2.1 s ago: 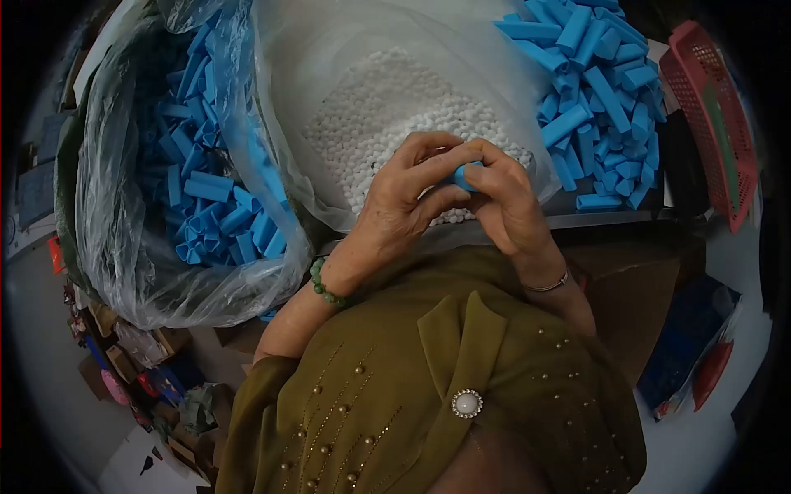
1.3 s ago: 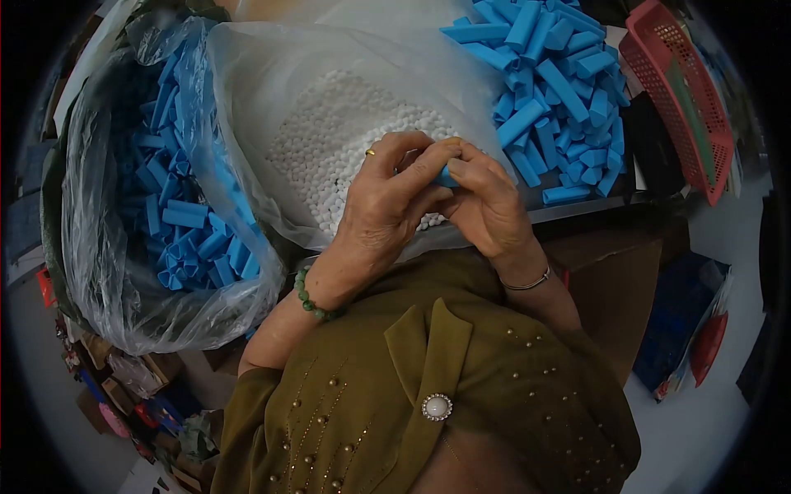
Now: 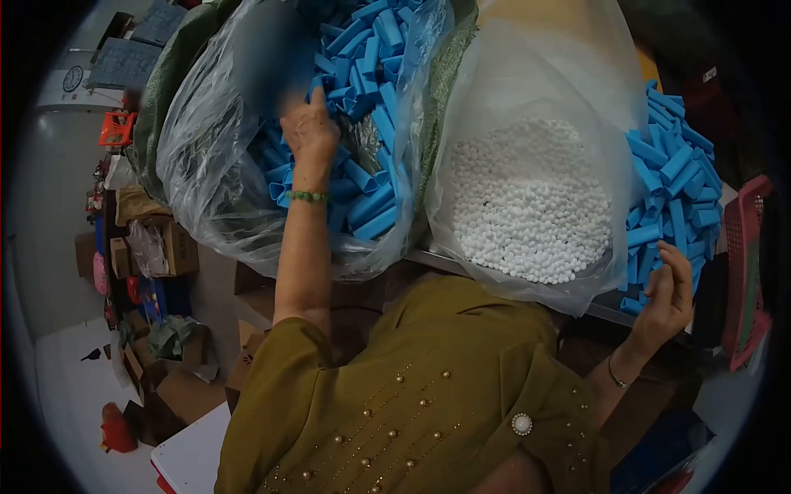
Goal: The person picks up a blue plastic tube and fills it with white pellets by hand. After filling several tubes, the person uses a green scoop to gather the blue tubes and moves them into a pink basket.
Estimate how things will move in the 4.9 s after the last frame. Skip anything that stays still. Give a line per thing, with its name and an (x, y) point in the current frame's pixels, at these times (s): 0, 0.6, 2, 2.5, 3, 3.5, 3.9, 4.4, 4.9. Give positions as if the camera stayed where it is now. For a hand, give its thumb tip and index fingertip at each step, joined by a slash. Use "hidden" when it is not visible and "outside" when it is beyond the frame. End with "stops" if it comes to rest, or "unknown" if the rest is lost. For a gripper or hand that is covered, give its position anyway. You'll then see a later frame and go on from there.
blue plastic tube: hidden hidden (555, 230) (555, 231) (570, 241) (566, 242) (570, 248) (715, 276) hidden
left hand: (319, 113)/(320, 91) (310, 97)/(299, 79) (530, 232)/(534, 211) (541, 234)/(571, 211) (548, 245)/(568, 219) (552, 247)/(569, 230) (562, 258)/(585, 241) (553, 246)/(568, 195) (394, 129)/(400, 112)
right hand: (667, 266)/(665, 250) (611, 269)/(607, 257) (546, 244)/(554, 223) (548, 243)/(557, 220) (551, 247)/(560, 223) (591, 246)/(558, 226) (586, 239)/(570, 228) (718, 283)/(721, 270) (691, 267)/(693, 254)

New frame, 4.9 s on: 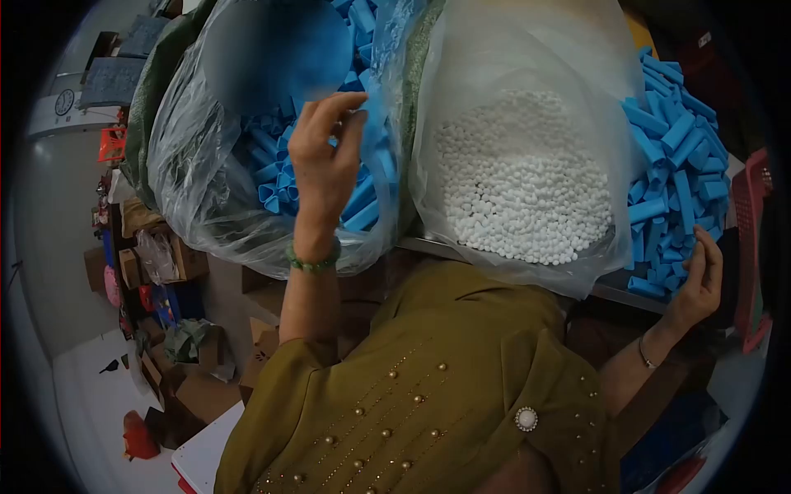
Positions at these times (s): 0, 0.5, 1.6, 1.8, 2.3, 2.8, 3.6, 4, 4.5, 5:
blue plastic tube: hidden (332, 138) (545, 212) (555, 208) (554, 207) (558, 218) (565, 227) (723, 261) hidden hidden
handful of white pellets: hidden hidden (516, 200) (528, 201) (536, 197) hidden hidden hidden hidden hidden
left hand: (365, 117)/(368, 99) (335, 161)/(328, 134) (515, 220)/(517, 195) (530, 219)/(539, 194) (535, 209)/(561, 184) (546, 233)/(568, 199) (553, 239)/(583, 212) (543, 238)/(563, 191) (455, 184)/(465, 158) (313, 145)/(325, 130)
right hand: (700, 244)/(702, 229) (619, 239)/(613, 226) (546, 226)/(554, 209) (549, 227)/(556, 208) (547, 223)/(555, 203) (546, 225)/(553, 202) (573, 222)/(559, 202) (731, 284)/(737, 267) (700, 243)/(704, 231) (612, 233)/(610, 223)

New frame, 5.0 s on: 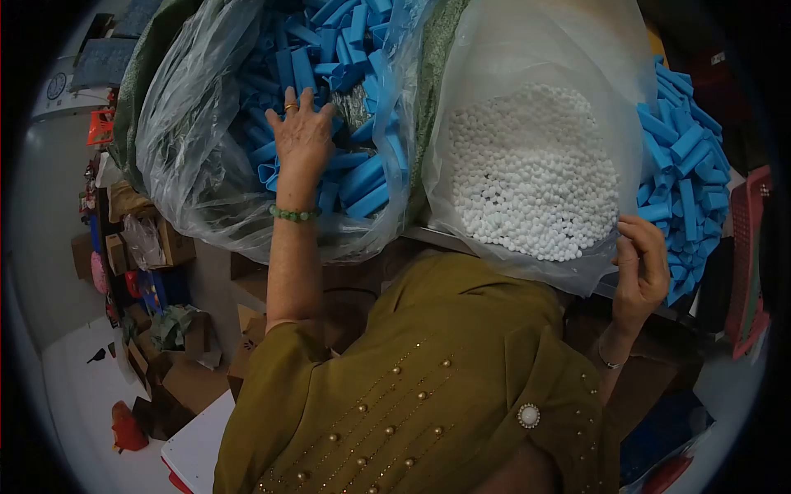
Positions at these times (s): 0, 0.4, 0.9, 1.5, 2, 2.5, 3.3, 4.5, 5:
blue plastic tube: hidden hidden (316, 123) (492, 222) (576, 231) (551, 206) (561, 206) (574, 216) (570, 214)
handful of white pellets: hidden hidden hidden hidden hidden (524, 194) (543, 194) stops
left hand: (315, 125)/(329, 110) (325, 121)/(332, 118) (302, 151)/(302, 115) (453, 228)/(486, 202) (500, 227)/(530, 185) (527, 216)/(532, 192) (547, 207)/(573, 186) (542, 216)/(569, 188) (534, 206)/(543, 196)
right hand: (625, 236)/(623, 226) (614, 251)/(615, 242) (605, 252)/(605, 243) (576, 243)/(572, 225) (576, 245)/(582, 227) (552, 221)/(556, 202) (562, 219)/(563, 196) (569, 222)/(569, 199) (565, 228)/(570, 205)

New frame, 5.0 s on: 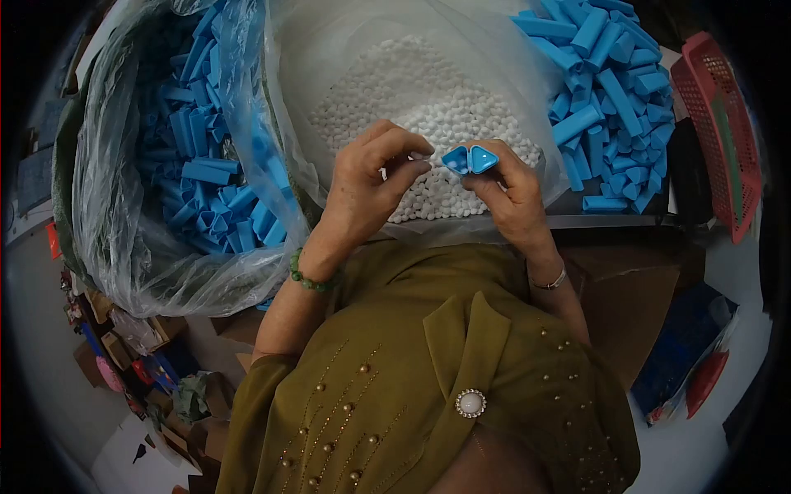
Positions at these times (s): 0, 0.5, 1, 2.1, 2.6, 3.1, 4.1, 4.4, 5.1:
blue plastic tube: (467, 161) (467, 162) (460, 177) hidden hidden hidden hidden hidden hidden
blue plastic tube: hidden hidden hidden hidden hidden (206, 172) (448, 179) (482, 179) (452, 158)
left hand: (421, 169)/(424, 154) (421, 164)/(433, 126) (461, 200)/(476, 155) (420, 214)/(432, 167) (188, 183)/(192, 156) (190, 181)/(186, 161) (403, 189)/(411, 127) (402, 207)/(407, 156) (426, 170)/(445, 138)
right hand: (468, 177)/(461, 151) (465, 177)/(457, 153) (480, 166)/(446, 149) (665, 103)/(665, 95) (573, 148)/(561, 133) (505, 178)/(492, 167) (455, 206)/(455, 184) (494, 187)/(498, 181) (451, 178)/(449, 148)

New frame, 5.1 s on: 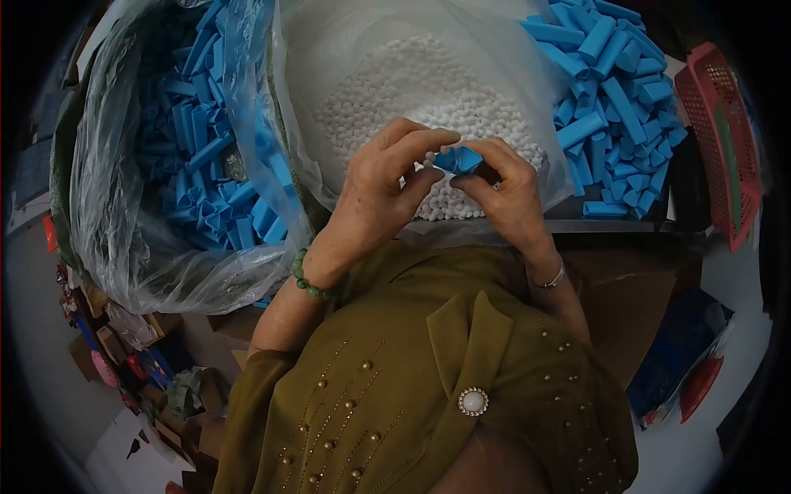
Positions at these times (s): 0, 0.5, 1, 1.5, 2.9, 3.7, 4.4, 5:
blue plastic tube: (457, 161) (473, 161) (468, 163) (462, 177) hidden hidden hidden hidden
blue plastic tube: hidden hidden hidden hidden hidden (400, 157) (485, 152) (455, 173)
left hand: (433, 172)/(454, 141) (426, 166)/(449, 130) (430, 168)/(450, 133) (459, 197)/(472, 158) (207, 162)/(210, 147) (367, 157)/(386, 134) (442, 163)/(463, 173) (420, 186)/(415, 153)
right hand: (456, 180)/(455, 150) (463, 180)/(463, 148) (457, 182)/(457, 148) (488, 174)/(454, 152) (589, 131)/(596, 110) (464, 168)/(439, 143) (468, 178)/(469, 142) (462, 186)/(466, 176)

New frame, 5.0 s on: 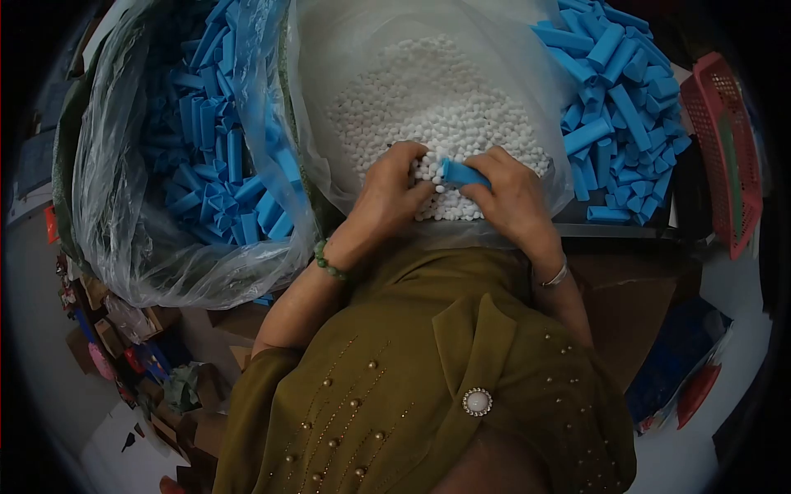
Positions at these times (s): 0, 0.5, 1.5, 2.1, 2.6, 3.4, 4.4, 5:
blue plastic tube: (463, 174) (465, 165) (469, 170) (487, 179) hidden hidden hidden hidden
blue plastic tube: hidden hidden hidden hidden hidden hidden (485, 179) (470, 152)
left hand: (428, 186)/(424, 153) (441, 175)/(454, 145) (459, 189)/(472, 157) (491, 208)/(501, 147) (418, 206)/(427, 151) (221, 124)/(218, 105) (388, 163)/(394, 107) (440, 177)/(441, 144)
right hand: (470, 187)/(474, 178) (468, 178)/(463, 155) (495, 172)/(458, 156) (501, 176)/(467, 162) (661, 77)/(662, 65) (522, 176)/(508, 160) (496, 193)/(497, 178) (476, 175)/(475, 153)

